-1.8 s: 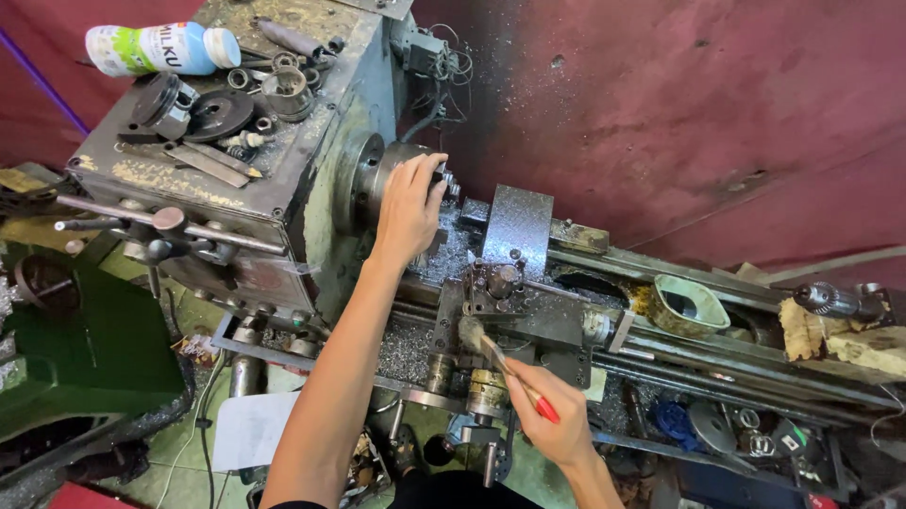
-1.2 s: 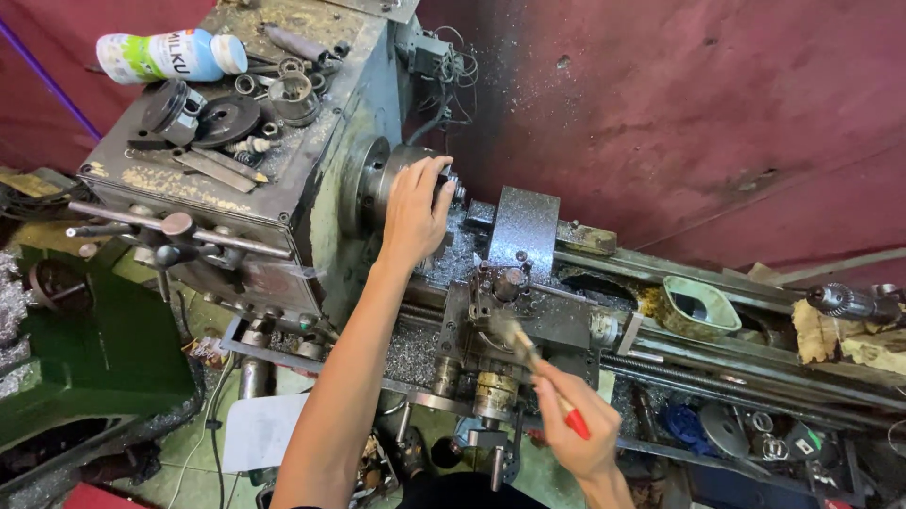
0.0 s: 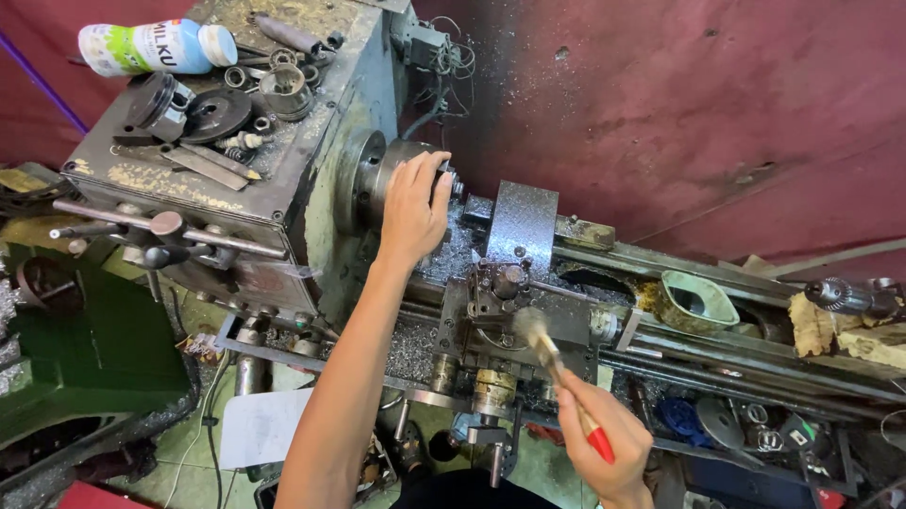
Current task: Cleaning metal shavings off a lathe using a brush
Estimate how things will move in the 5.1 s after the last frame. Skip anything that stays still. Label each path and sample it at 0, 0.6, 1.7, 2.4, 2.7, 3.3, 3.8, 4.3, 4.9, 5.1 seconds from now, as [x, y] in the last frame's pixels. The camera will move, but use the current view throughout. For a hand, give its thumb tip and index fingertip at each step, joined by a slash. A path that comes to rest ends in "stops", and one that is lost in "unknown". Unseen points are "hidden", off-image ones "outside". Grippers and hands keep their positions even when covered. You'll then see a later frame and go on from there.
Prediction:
red-tipped wooden paintbrush: [561, 379] [530, 377] [545, 368] [557, 344] [556, 352] [548, 350] [548, 350] [553, 350] [530, 239] [532, 237]
right hand: [562, 396]/[567, 376] [531, 403]/[533, 379] [542, 387]/[550, 365] [554, 349]/[550, 334] [556, 355]/[551, 352] [542, 351]/[537, 349] [540, 346]/[539, 346] [544, 347]/[546, 352] [530, 239]/[524, 244] [527, 238]/[530, 239]

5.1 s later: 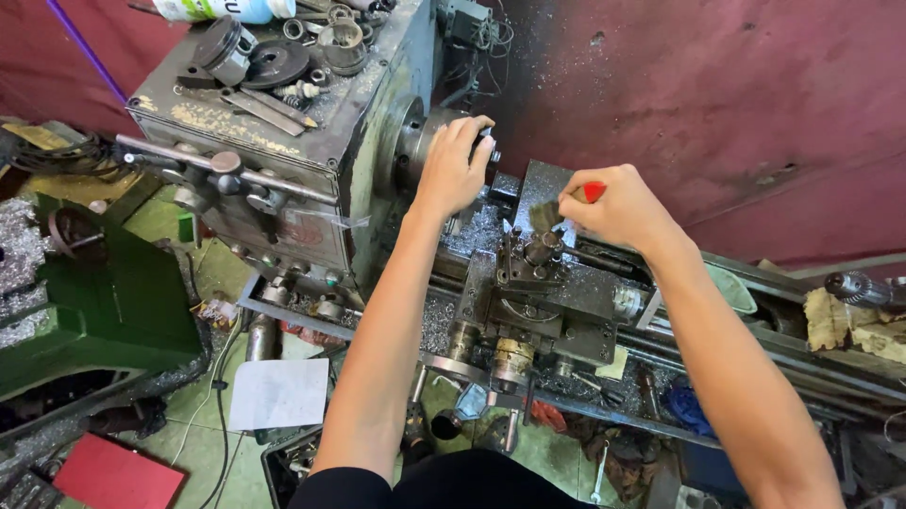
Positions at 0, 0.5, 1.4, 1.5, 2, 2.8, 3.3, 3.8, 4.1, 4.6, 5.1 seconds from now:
red-tipped wooden paintbrush: [566, 205] [574, 196] [576, 197] [577, 208] [584, 214] [564, 210] [561, 222] [577, 216] [575, 214] [581, 213] [608, 239]
right hand: [561, 206]/[564, 207] [574, 196]/[569, 202] [574, 197]/[573, 204] [572, 212]/[572, 218] [583, 212]/[582, 216] [562, 210]/[565, 210] [561, 233]/[555, 220] [581, 236]/[576, 221] [575, 230]/[569, 222] [583, 221]/[581, 218] [611, 251]/[599, 234]

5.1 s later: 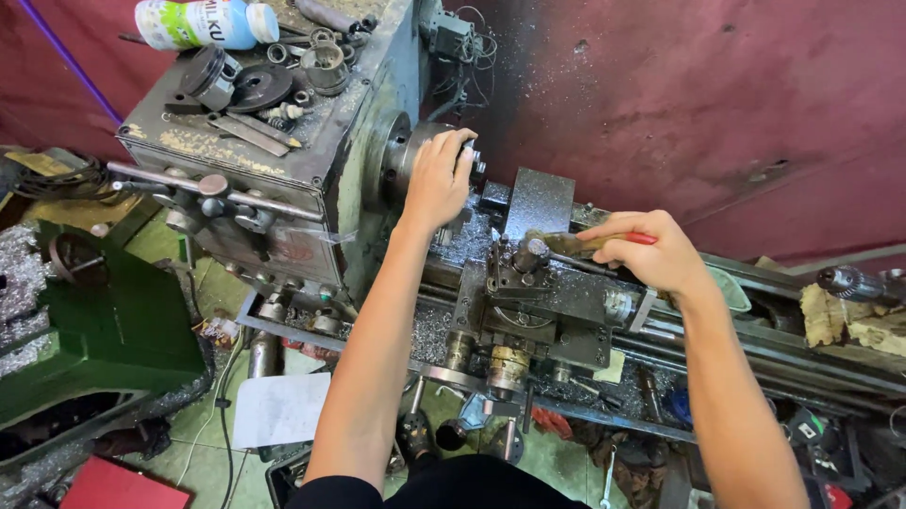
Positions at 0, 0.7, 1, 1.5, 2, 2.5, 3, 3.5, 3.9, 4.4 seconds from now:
red-tipped wooden paintbrush: [593, 242] [617, 254] [608, 245] [603, 241] [607, 242] [604, 270] [626, 276] [620, 272] [620, 281] [603, 293]
left hand: [468, 152]/[476, 135] [467, 149]/[476, 138] [468, 150]/[474, 135] [507, 209]/[506, 187] [529, 254]/[530, 239] [528, 255]/[510, 229] stops
right hand: [597, 254]/[585, 238] [621, 268]/[610, 251] [606, 259]/[594, 241] [600, 251]/[586, 234] [609, 254]/[592, 236] [620, 268]/[606, 255] [650, 275]/[632, 265] [644, 274]/[625, 263] [642, 283]/[627, 269] [613, 299]/[602, 288]

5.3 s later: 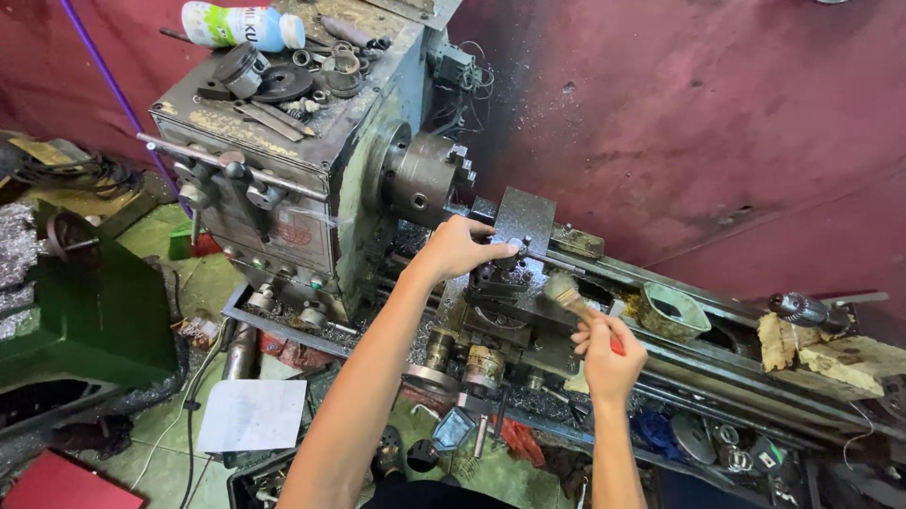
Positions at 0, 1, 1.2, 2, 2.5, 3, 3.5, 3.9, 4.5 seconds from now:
red-tipped wooden paintbrush: [585, 312] [570, 314] [564, 278] [533, 330] [495, 338] [499, 335] [520, 340] [511, 340] [523, 344]
right hand: [596, 324]/[586, 312] [578, 327]/[572, 313] [570, 276]/[564, 268] [533, 342]/[532, 325] [493, 355]/[493, 337] [504, 350]/[499, 336] [531, 355]/[523, 342] [518, 355]/[509, 343] [532, 359]/[525, 345]

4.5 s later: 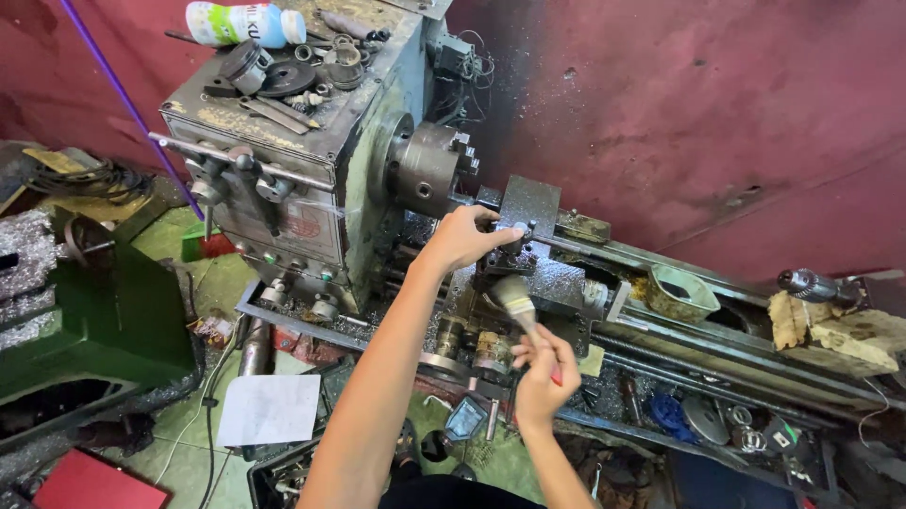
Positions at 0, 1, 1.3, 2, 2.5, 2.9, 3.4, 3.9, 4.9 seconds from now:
red-tipped wooden paintbrush: [531, 328] [537, 322] [519, 323] [527, 348] [493, 349] [544, 346] [524, 346] [507, 327] [521, 344]
right hand: [540, 342]/[533, 329] [546, 335]/[540, 322] [525, 328]/[516, 318] [531, 359]/[526, 344] [489, 354]/[483, 337] [543, 358]/[540, 343] [530, 360]/[522, 351] [508, 334]/[503, 329] [522, 352]/[516, 339]

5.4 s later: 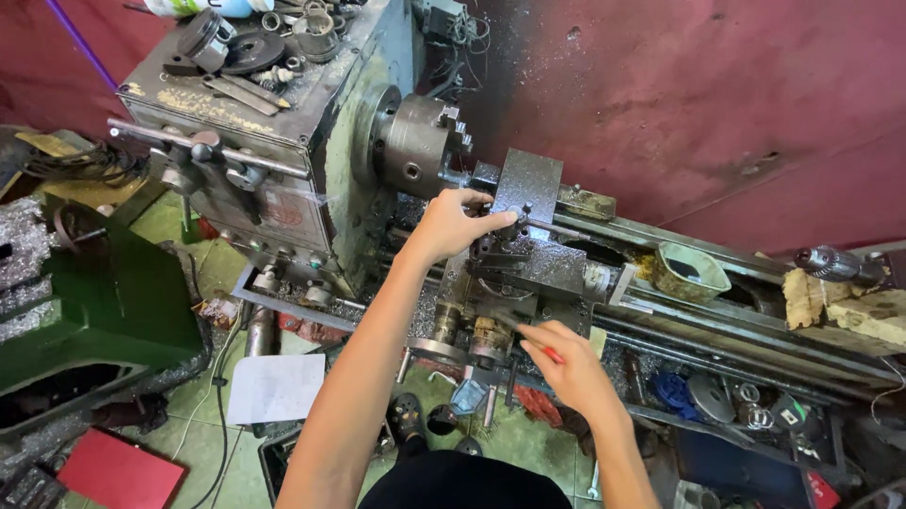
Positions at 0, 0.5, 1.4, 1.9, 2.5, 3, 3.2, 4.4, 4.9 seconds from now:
red-tipped wooden paintbrush: [527, 334] [539, 330] [501, 310] [552, 325] [550, 316] [557, 318] [557, 321] [597, 306] [581, 325]
right hand: [525, 349]/[517, 327] [540, 345]/[534, 327] [502, 327]/[500, 307] [556, 334]/[551, 324] [555, 319]/[549, 313] [562, 321]/[556, 317] [560, 321]/[556, 316] [603, 308]/[596, 309] [584, 328]/[579, 329]

